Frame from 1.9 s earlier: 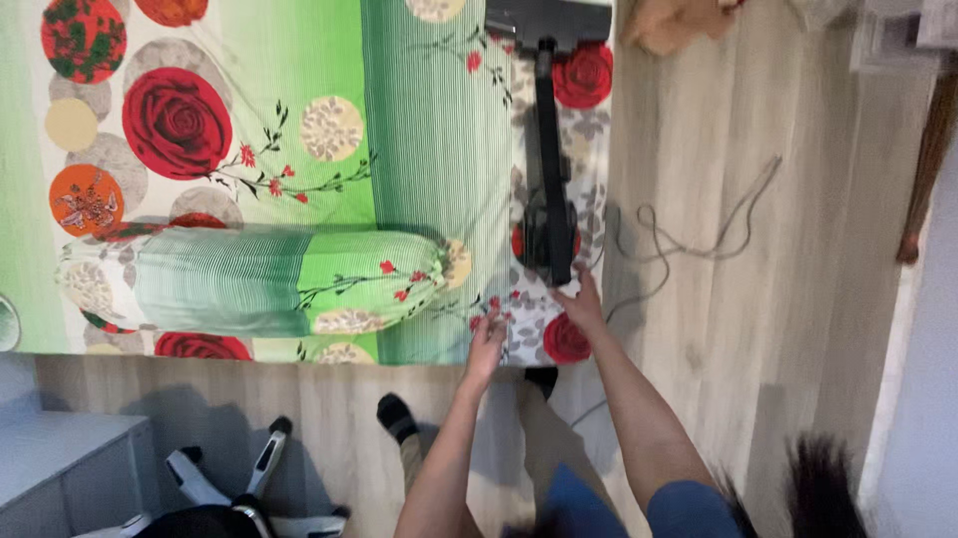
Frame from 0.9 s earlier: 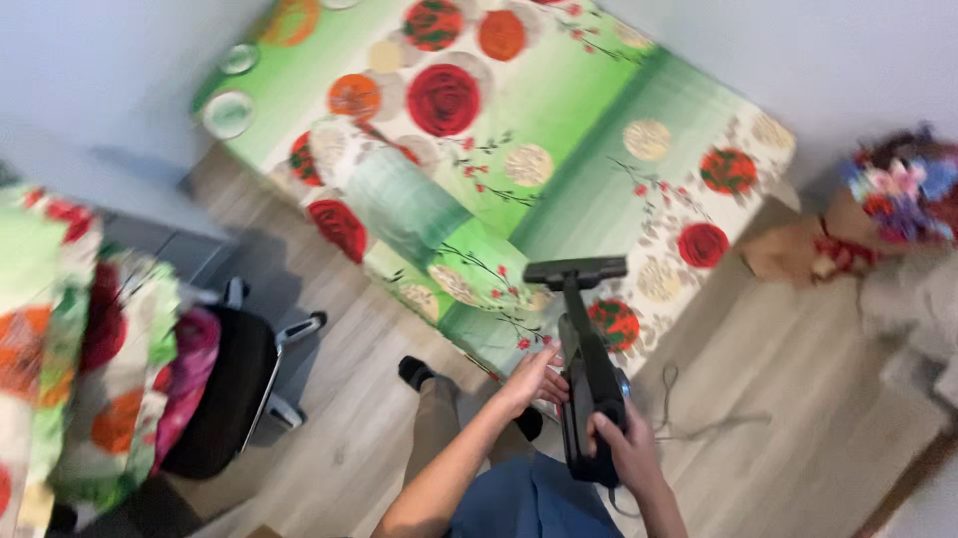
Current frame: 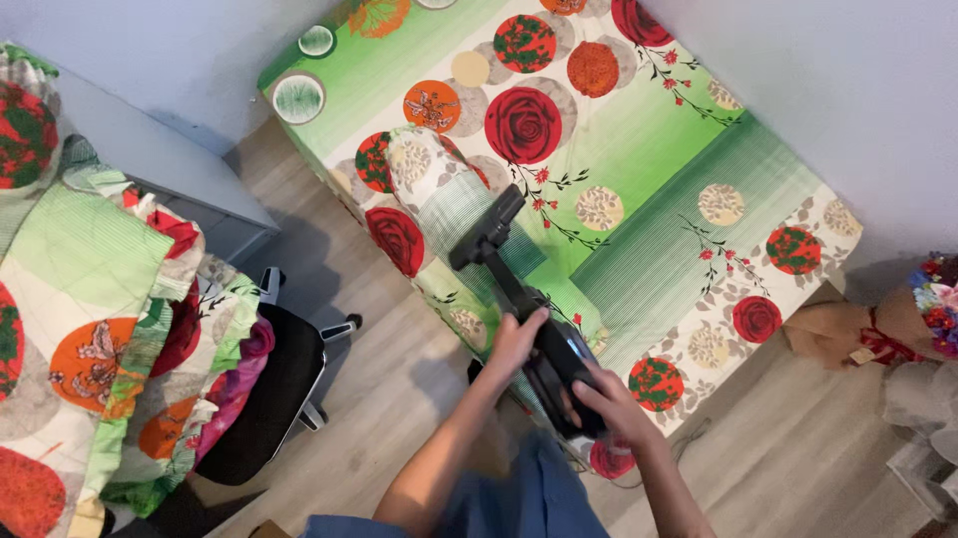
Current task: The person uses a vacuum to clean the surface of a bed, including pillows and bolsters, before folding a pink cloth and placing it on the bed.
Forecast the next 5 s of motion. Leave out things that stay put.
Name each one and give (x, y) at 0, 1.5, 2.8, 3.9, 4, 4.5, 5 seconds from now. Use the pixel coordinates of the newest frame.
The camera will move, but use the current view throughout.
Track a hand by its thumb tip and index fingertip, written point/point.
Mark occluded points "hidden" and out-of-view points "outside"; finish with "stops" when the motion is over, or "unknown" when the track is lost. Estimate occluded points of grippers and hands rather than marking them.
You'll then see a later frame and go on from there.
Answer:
black handheld vacuum cleaner: (545, 338) (580, 325) (483, 211) (542, 281) (554, 296) (616, 374) (635, 426)
left hand: (541, 312)/(535, 318) (588, 310)/(588, 313) (476, 169)/(477, 176) (559, 274)/(555, 278) (575, 295)/(572, 298) (654, 389)/(647, 390) (675, 448)/(665, 447)
right hand: (575, 384)/(564, 384) (612, 357)/(614, 359) (471, 187)/(482, 189) (563, 316)/(569, 308) (582, 341)/(585, 331) (672, 453)/(677, 445) (711, 525)/(719, 515)

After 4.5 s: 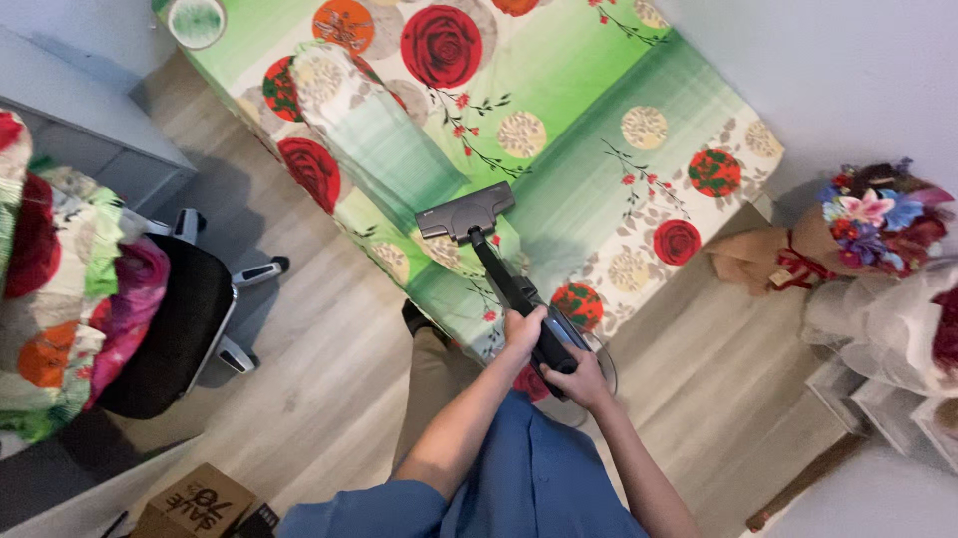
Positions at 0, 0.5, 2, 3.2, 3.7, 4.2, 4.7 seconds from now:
black handheld vacuum cleaner: (527, 302) (550, 361) (411, 187) (457, 123) (464, 118) (436, 61) outside
green floral bolster: (401, 161) (401, 161) (401, 161) (428, 95) (445, 74) (447, 62) (437, 61)
left hand: (542, 310)/(537, 312) (561, 365)/(555, 366) (415, 200)/(416, 201) (462, 149)/(453, 139) (469, 134)/(469, 137) (451, 77)/(449, 79) (410, 0)/(412, 6)
right hand: (543, 368)/(551, 361) (572, 431)/(584, 422) (409, 240)/(428, 223) (461, 195)/(476, 176) (455, 168)/(474, 151) (441, 108)/(458, 96) (396, 21)/(417, 9)

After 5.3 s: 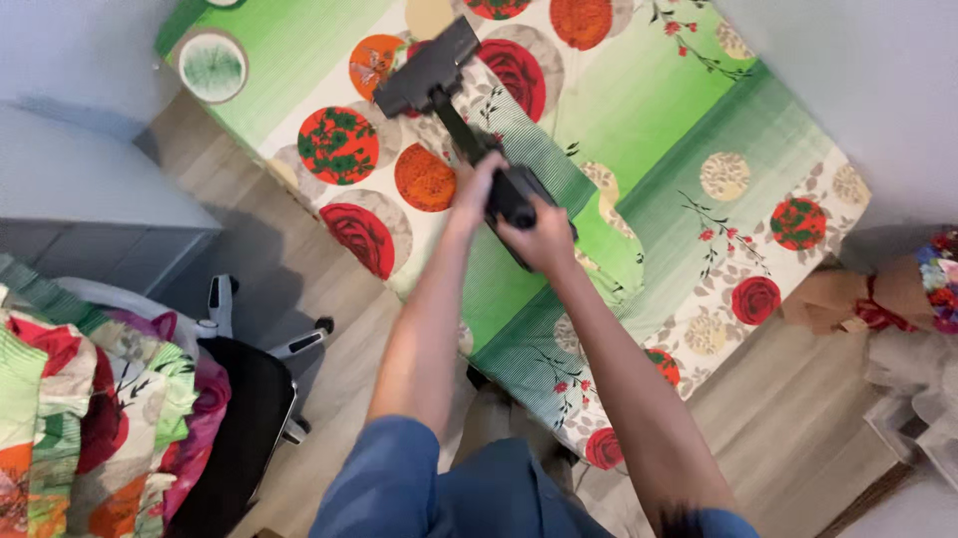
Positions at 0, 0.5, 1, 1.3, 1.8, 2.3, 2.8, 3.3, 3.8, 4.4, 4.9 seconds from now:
black handheld vacuum cleaner: (489, 161) (585, 290) (633, 404) (649, 465) (674, 506) (675, 518) (645, 446) (645, 423) (623, 417) (575, 377) (544, 326)
green floral bolster: (531, 161) (531, 161) (531, 161) (531, 161) (531, 161) (531, 161) (513, 197) (525, 207) (450, 192) stops
left hand: (500, 160)/(499, 158) (601, 294)/(586, 277) (643, 407)/(624, 388) (666, 471)/(646, 450) (684, 501)/(674, 490) (679, 510)/(676, 499) (641, 436)/(638, 427) (650, 429)/(640, 404) (618, 428)/(609, 407) (564, 384)/(557, 369) (532, 331)/(526, 319)
right hand: (499, 218)/(518, 195) (603, 363)/(617, 349) (650, 486)/(667, 464) outside/(689, 522) outside outside (641, 524)/(654, 507) (633, 499)/(649, 493) (592, 505)/(613, 496) (538, 463)/(558, 456) (498, 404)/(513, 391)

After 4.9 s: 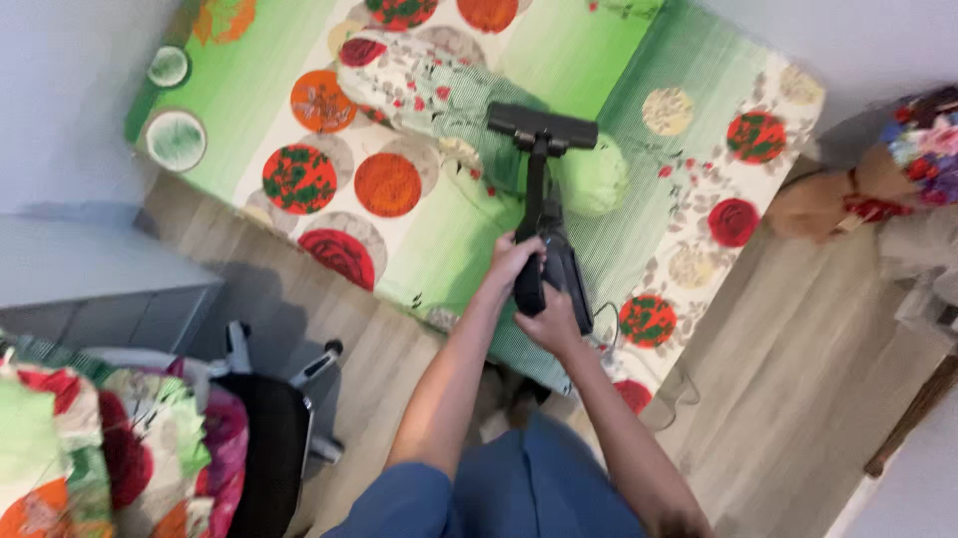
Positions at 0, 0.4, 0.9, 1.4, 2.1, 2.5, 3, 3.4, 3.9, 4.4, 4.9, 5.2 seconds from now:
black handheld vacuum cleaner: (542, 232) (474, 224) (377, 250) (353, 248) (299, 208) (363, 216) (498, 233) (571, 270) (572, 232) (529, 186) (463, 164) (445, 144)
green floral bolster: (479, 120) (479, 120) (479, 120) (479, 120) (479, 120) (479, 120) (479, 120) (479, 120) (459, 95) (452, 39) stops
left hand: (539, 243)/(532, 236) (471, 243)/(471, 234) (370, 264)/(370, 258) (351, 262)/(352, 251) (296, 220)/(294, 216) (372, 228)/(371, 229) (506, 243)/(503, 246) (576, 280)/(575, 278) (581, 248)/(575, 235) (542, 218)/(530, 185) (468, 178)/(468, 172) (442, 161)/(447, 148)
right hand: (515, 309)/(526, 294) (430, 301)/(445, 285) (313, 319)/(326, 309) (298, 322)/(310, 307) (263, 282)/(277, 266) (343, 281)/(356, 269) (492, 297)/(502, 289) (562, 331)/(576, 321) (542, 292)/(556, 283) (489, 254)/(497, 256) (412, 214)/(428, 216) (385, 203)/(402, 196)

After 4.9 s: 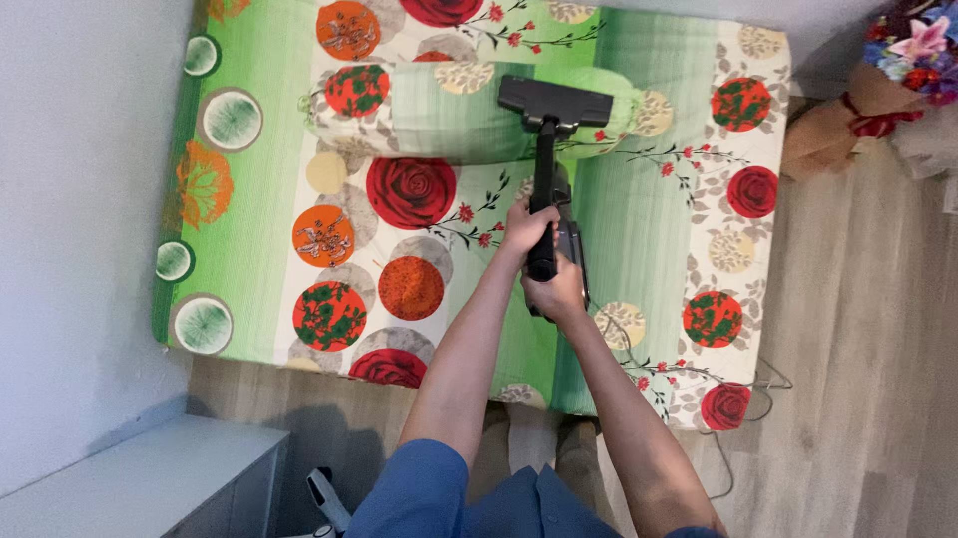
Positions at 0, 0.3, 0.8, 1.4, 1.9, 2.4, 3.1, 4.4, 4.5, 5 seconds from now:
black handheld vacuum cleaner: (551, 202) (532, 189) (484, 181) (420, 162) (384, 151) (383, 156) (335, 191) outside outside outside
left hand: (557, 213)/(552, 208) (531, 207)/(527, 193) (485, 199)/(479, 193) (423, 182)/(417, 180) (386, 171)/(383, 169) (389, 171)/(387, 171) (341, 242)/(332, 220) outside outside outside
right hand: (524, 270)/(537, 265) (497, 270)/(509, 257) (456, 268)/(467, 255) (409, 257)/(416, 246) (381, 242)/(389, 232) (388, 228)/(392, 231) (362, 250)/(376, 243) outside outside outside

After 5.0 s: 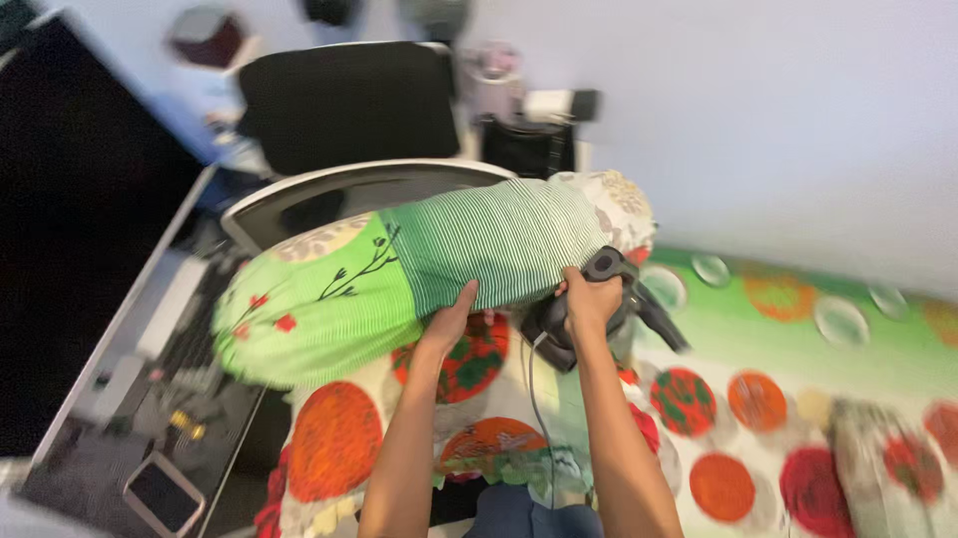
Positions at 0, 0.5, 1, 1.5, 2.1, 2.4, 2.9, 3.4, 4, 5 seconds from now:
black handheld vacuum cleaner: (596, 306) outside outside outside outside outside outside outside outside (630, 474)
green floral bolster: (437, 269) (575, 331) (624, 456) (655, 505) (605, 532) stops
left hand: (475, 283)/(487, 308) (735, 410)/(720, 441) outside outside outside outside outside outside outside (630, 475)/(613, 479)
right hand: (567, 265)/(585, 272) (838, 524)/outside outside outside outside outside outside outside outside (617, 457)/(612, 472)

